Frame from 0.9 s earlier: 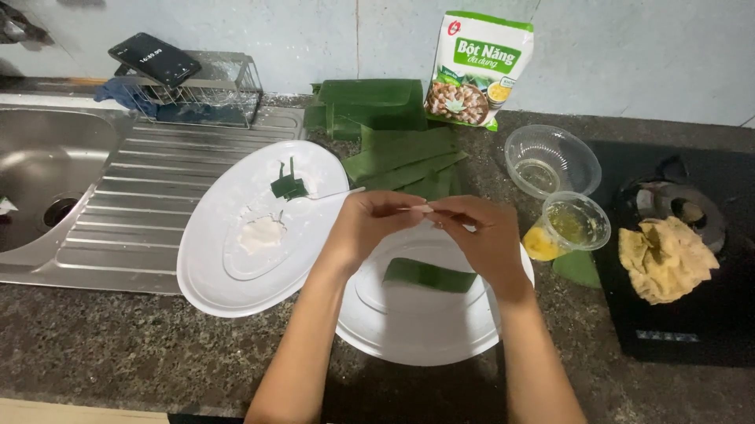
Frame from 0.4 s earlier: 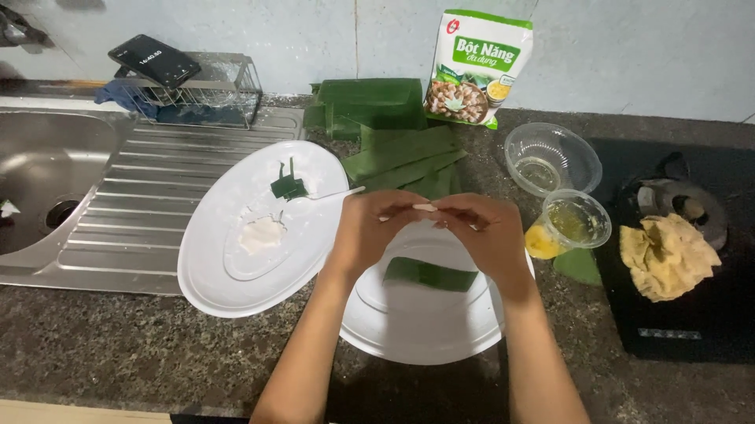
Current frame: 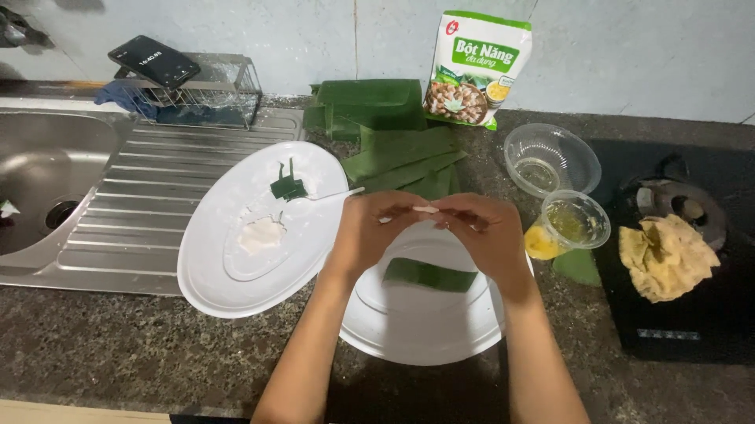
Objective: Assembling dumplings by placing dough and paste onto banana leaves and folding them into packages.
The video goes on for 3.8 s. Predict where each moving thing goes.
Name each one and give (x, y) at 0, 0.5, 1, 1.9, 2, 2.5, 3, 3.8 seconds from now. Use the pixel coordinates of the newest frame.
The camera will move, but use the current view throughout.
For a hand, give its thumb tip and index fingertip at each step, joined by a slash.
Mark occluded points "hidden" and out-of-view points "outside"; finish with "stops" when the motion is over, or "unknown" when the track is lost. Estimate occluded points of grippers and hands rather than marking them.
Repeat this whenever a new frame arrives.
small piece of white dough: (426, 210) (430, 207) (430, 206) (239, 161) (244, 161) (320, 162) (421, 212) hidden
left hand: (426, 212)/(429, 200) (427, 217)/(430, 201) (428, 213)/(429, 201) (234, 171)/(229, 158) (239, 171)/(236, 158) (313, 167)/(305, 148) (425, 219)/(417, 194) (440, 206)/(435, 198)
right hand: (441, 216)/(434, 202) (439, 214)/(435, 198) (433, 213)/(432, 200) (298, 216)/(289, 213) (295, 212)/(288, 207) (312, 210)/(312, 200) (433, 221)/(427, 205) (436, 209)/(427, 205)

